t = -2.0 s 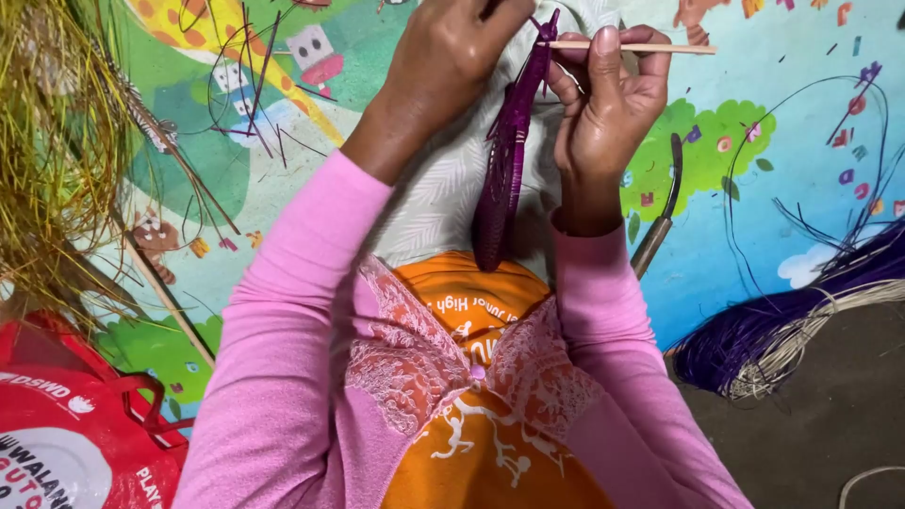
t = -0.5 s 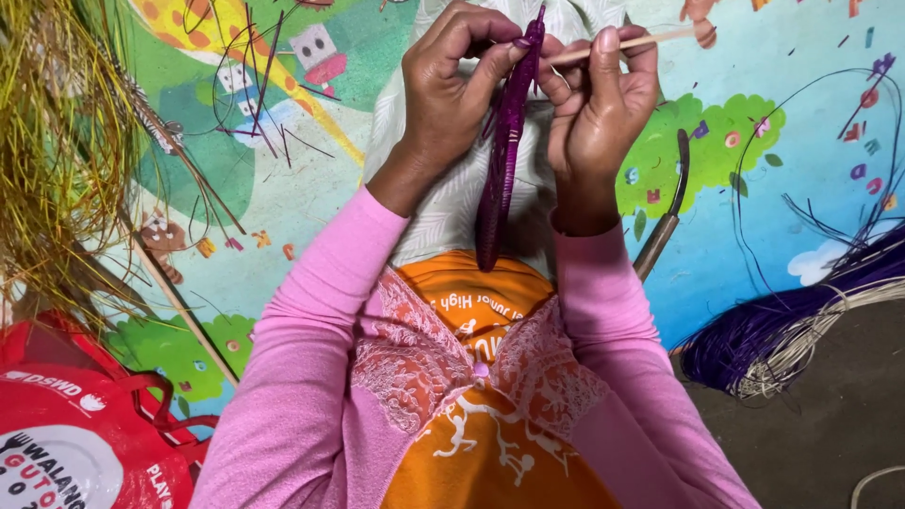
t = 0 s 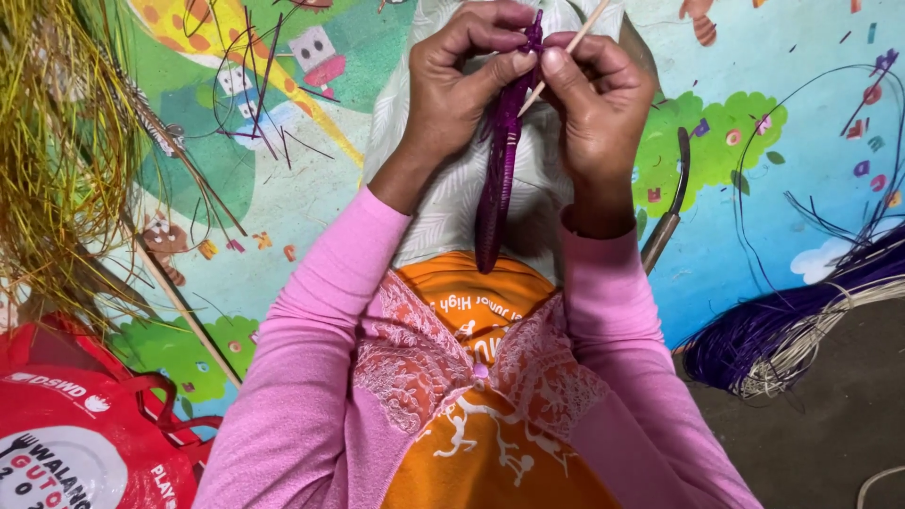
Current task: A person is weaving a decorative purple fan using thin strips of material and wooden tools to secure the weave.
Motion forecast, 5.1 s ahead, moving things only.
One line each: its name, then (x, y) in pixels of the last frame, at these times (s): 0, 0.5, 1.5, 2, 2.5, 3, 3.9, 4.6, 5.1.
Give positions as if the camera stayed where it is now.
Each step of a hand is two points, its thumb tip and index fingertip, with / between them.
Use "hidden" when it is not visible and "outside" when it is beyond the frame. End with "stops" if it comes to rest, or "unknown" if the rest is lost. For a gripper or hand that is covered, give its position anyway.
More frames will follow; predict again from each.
purple woven fan: (501, 158) (496, 161) (475, 157) (450, 169) (459, 166) (464, 168) (454, 162) stops
pointed wooden stick: (566, 54) (579, 52) (633, 46) (615, 70) (608, 58) (617, 56) (586, 25) (582, 22) (575, 27)
left hand: (530, 57)/(518, 49) (529, 53)/(515, 41) (503, 52)/(484, 21) (497, 57)/(481, 8) (477, 21)/(491, 19) (504, 43)/(506, 24) (494, 46)/(497, 22) (497, 32)/(491, 30) (472, 32)/(457, 27)
right hand: (546, 51)/(552, 42) (566, 38)/(567, 40) (635, 35)/(642, 20) (598, 55)/(606, 50) (569, 41)/(603, 41) (577, 39)/(607, 45) (543, 21)/(571, 13) stops

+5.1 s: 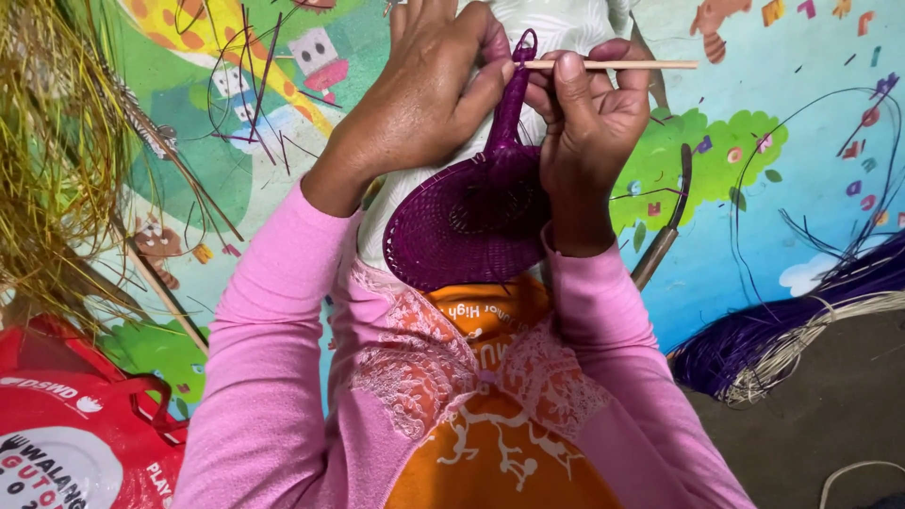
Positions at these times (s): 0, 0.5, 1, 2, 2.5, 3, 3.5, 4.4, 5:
pointed wooden stick: (608, 64) (607, 62) (610, 64) (586, 54) (566, 51) (580, 50) (590, 42) (635, 81) (634, 91)
left hand: (505, 68)/(489, 62) (491, 62)/(482, 62) (486, 55)/(479, 49) (502, 54)/(487, 54) (522, 61)/(519, 36) (528, 99)/(500, 34) (504, 84)/(522, 49) (515, 50)/(511, 64) (523, 35)/(520, 66)
right hand: (570, 58)/(598, 51) (571, 56)/(596, 51) (577, 55)/(600, 49) (563, 57)/(559, 47) (537, 64)/(537, 49) (550, 59)/(549, 62) (557, 49)/(560, 58) (598, 67)/(604, 66) (597, 70)/(601, 73)

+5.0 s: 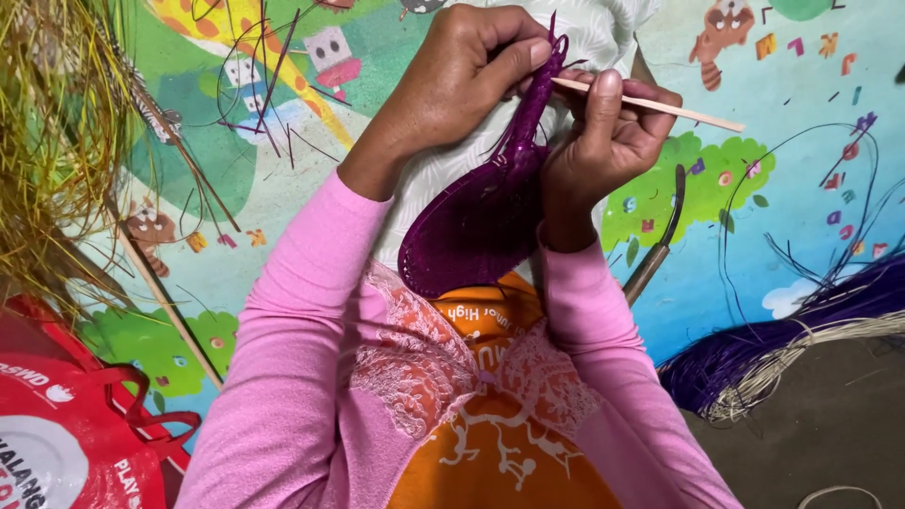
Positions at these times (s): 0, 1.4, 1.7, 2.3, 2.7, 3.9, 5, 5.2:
pointed wooden stick: (648, 103) (626, 75) (627, 76) (626, 74) (625, 73) (612, 58) (598, 56) (598, 56)
left hand: (548, 43)/(542, 71) (523, 51)/(531, 36) (524, 67)/(525, 58) (531, 58)/(525, 53) (521, 52)/(517, 53) (526, 63)/(517, 64) (537, 61)/(525, 55) (528, 50)/(526, 52)
right hand: (615, 81)/(617, 85) (589, 59)/(602, 66) (590, 58)/(603, 65) (588, 58)/(600, 65) (589, 57)/(601, 64) (557, 77)/(561, 68) (562, 65)/(563, 71) (563, 65)/(561, 72)

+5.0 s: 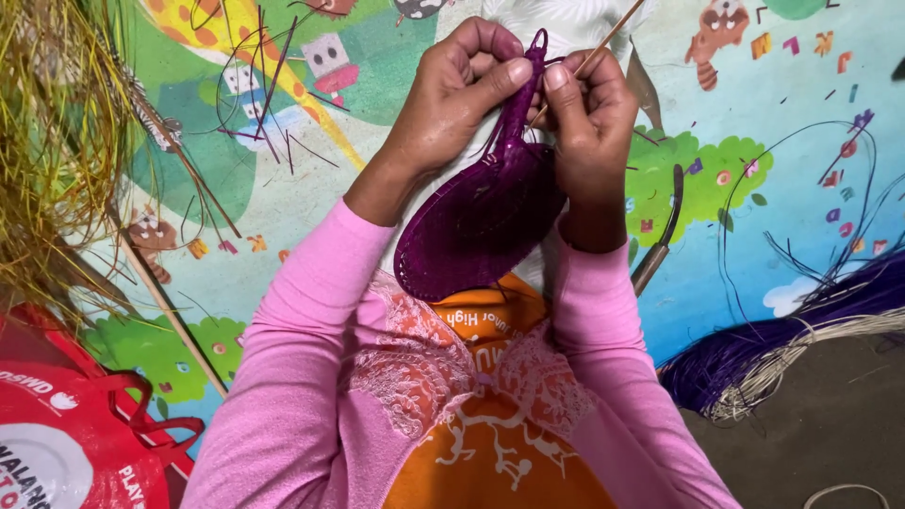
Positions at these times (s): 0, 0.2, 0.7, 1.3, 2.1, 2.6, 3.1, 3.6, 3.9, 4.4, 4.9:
pointed wooden stick: (588, 61) (588, 61) (579, 74) (638, 95) (622, 82) (613, 76) (611, 77) (615, 75) (618, 77) (612, 77) (595, 80)
left hand: (528, 68)/(516, 61) (518, 57)/(517, 58) (519, 87)/(507, 50) (537, 89)/(508, 53) (504, 67)/(521, 49) (530, 96)/(522, 50) (529, 95)/(514, 62) (533, 88)/(535, 74) (538, 87)/(541, 71) (523, 86)/(520, 80) (507, 97)/(498, 95)
right hand: (553, 70)/(554, 76) (554, 70)/(552, 78) (565, 71)/(566, 79) (601, 75)/(606, 74) (582, 64)/(595, 68) (577, 65)/(592, 69) (574, 67)/(592, 69) (581, 65)/(593, 66) (578, 67)/(593, 67) (572, 70)/(587, 68) (563, 77)/(575, 74)

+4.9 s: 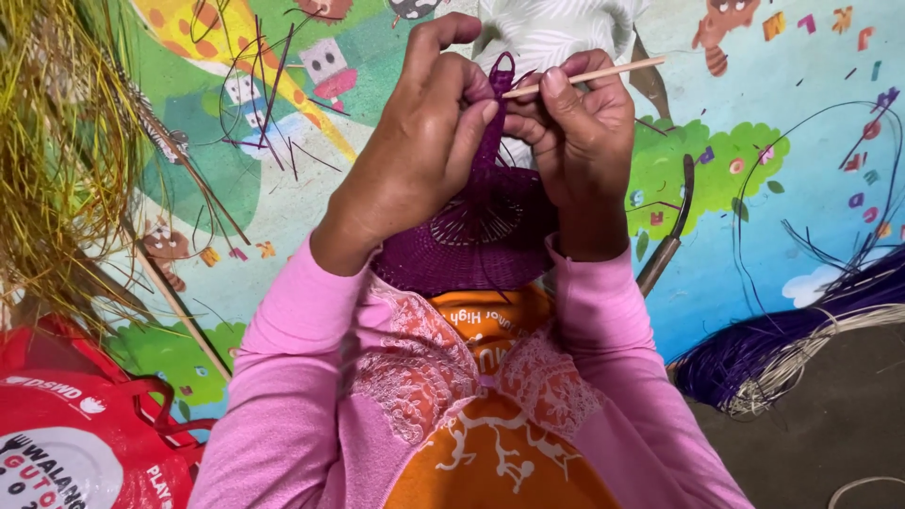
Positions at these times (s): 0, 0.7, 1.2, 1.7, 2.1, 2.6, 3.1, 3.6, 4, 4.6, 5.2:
pointed wooden stick: (584, 76) (582, 77) (579, 76) (571, 75) (572, 78) (564, 62) (549, 64) (539, 66) (534, 67) (518, 69) (515, 73)
left hand: (489, 101)/(480, 99) (490, 99)/(473, 92) (484, 103)/(469, 103) (473, 103)/(462, 100) (473, 100)/(462, 100) (485, 115)/(477, 86) (459, 93)/(458, 99) (461, 102)/(454, 107) (462, 100)/(457, 109) (457, 91)/(451, 92) (486, 104)/(464, 88)
right hand: (551, 75)/(564, 71) (550, 76)/(563, 73) (548, 75)/(561, 71) (538, 72)/(551, 69) (539, 76)/(552, 73) (537, 71)/(537, 64) (525, 75)/(521, 71) (515, 79)/(516, 89) (508, 77)/(507, 82) (490, 94)/(489, 84) (487, 98)/(493, 94)

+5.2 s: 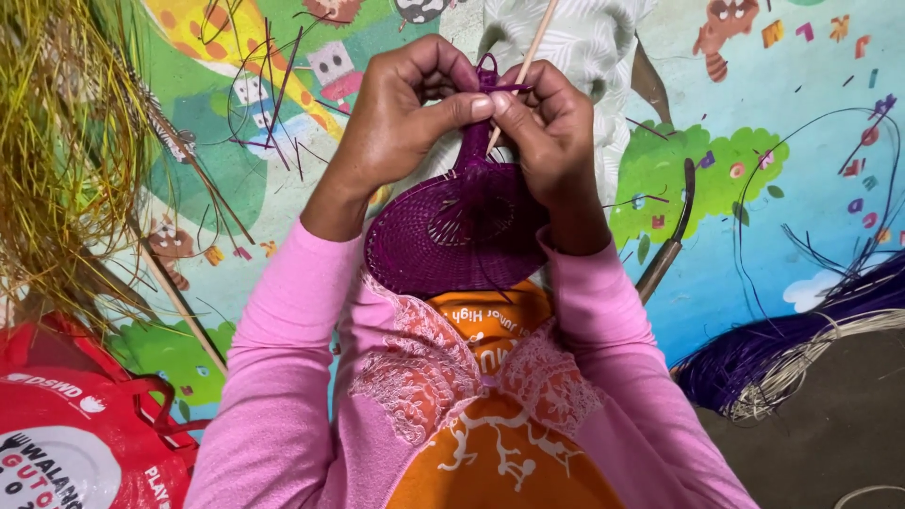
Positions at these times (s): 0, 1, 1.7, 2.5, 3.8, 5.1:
purple woven fan: (462, 205) (463, 208) (449, 195) (431, 194) stops
pointed wooden stick: (522, 73) (531, 73) (722, 85) (647, 179) stops
curved knife with wooden handle: (677, 235) (677, 235) (680, 234) (681, 233) (591, 227) (585, 235)
left hand: (493, 104)/(472, 89) (499, 113)/(492, 59) (419, 53)/(431, 56) (556, 183)/(550, 134) (543, 130)/(541, 130) (534, 124)/(535, 128)
right hand: (494, 99)/(499, 95) (511, 89)/(511, 75) (701, 82)/(700, 109) (674, 226)/(692, 231) (584, 226)/(595, 190) (576, 227)/(581, 192)

